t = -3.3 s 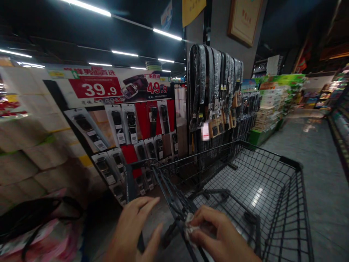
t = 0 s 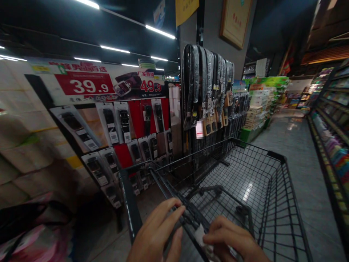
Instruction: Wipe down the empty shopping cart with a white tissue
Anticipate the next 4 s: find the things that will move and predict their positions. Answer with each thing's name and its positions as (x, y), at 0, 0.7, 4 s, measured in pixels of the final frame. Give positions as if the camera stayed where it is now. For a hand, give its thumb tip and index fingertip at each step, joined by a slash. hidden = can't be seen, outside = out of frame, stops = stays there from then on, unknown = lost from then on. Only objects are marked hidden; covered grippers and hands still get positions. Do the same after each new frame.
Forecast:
crumpled white tissue: (201, 237) (197, 226) (233, 260)
left hand: (178, 229)/(187, 210) (178, 212)/(182, 195) outside/(200, 240)
right hand: (208, 245)/(196, 242) (207, 233)/(200, 237) outside

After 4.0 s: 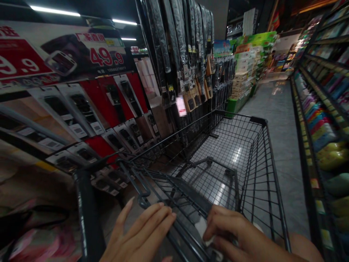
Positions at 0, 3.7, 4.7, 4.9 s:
crumpled white tissue: (203, 230) (122, 182) (124, 160) (124, 164)
left hand: (159, 251)/(170, 221) outside/(71, 234) (97, 162)/(107, 173) (96, 164)/(108, 173)
right hand: (212, 238)/(204, 248) (128, 187)/(119, 190) (126, 164)/(120, 165) (125, 167)/(120, 167)

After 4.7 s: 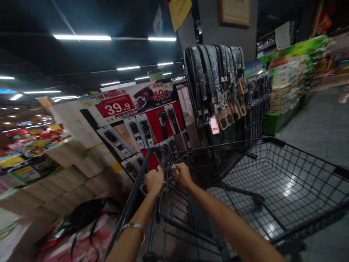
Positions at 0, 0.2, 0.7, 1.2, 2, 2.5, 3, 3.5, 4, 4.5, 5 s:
crumpled white tissue: (174, 168) (173, 171) (176, 184) (175, 197) (178, 193) (175, 209) (177, 215) (187, 221) (184, 219) stops
right hand: (175, 171)/(171, 171) (174, 174)/(170, 173) (177, 189)/(174, 186) (177, 204)/(175, 202) (179, 200)/(179, 200) (179, 216)/(177, 216) (177, 222)/(175, 223) (192, 226)/(189, 229) unknown

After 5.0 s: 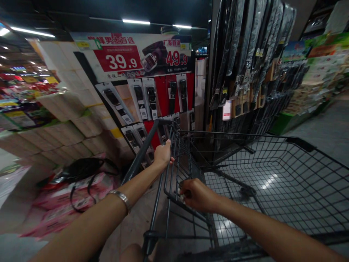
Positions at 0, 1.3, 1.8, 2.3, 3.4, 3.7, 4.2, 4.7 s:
crumpled white tissue: (181, 193) (183, 189) (187, 194) (180, 183) (188, 184) (180, 172) (183, 178) (190, 185)
right hand: (188, 200)/(179, 199) (181, 193)/(183, 197) (191, 203)/(187, 203) (178, 190)/(177, 190) (190, 189)/(190, 193) (180, 180)/(177, 179) (184, 183)/(183, 184) (192, 188)/(191, 192)

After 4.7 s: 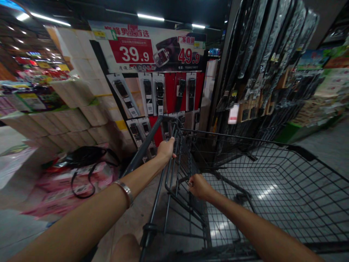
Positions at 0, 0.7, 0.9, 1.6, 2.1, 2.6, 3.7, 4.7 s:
crumpled white tissue: (190, 183) (182, 171) (185, 176) (191, 185) (191, 176) (183, 165) (189, 179) (186, 174)
left hand: (173, 138)/(174, 145) (173, 138)/(174, 146) (173, 138)/(174, 146) (175, 140)/(175, 146) (176, 150)/(176, 149) stops
right hand: (192, 187)/(190, 191) (180, 174)/(178, 174) (183, 180)/(183, 181) (195, 190)/(194, 193) (194, 180)/(193, 183) (183, 163)/(181, 168) (191, 184)/(189, 182) (187, 181)/(186, 178)

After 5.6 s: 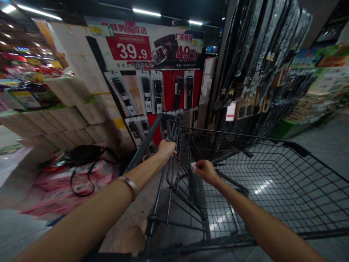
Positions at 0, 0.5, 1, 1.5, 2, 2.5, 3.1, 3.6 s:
crumpled white tissue: (194, 167) (186, 166) (182, 154) (187, 163) (190, 169) (185, 154) (189, 164) (193, 171)
right hand: (194, 171)/(193, 171) (187, 170)/(186, 169) (180, 159)/(181, 157) (186, 168)/(187, 167) (189, 173)/(191, 172) (183, 159)/(185, 157) (188, 168)/(190, 167) (194, 174)/(194, 173)

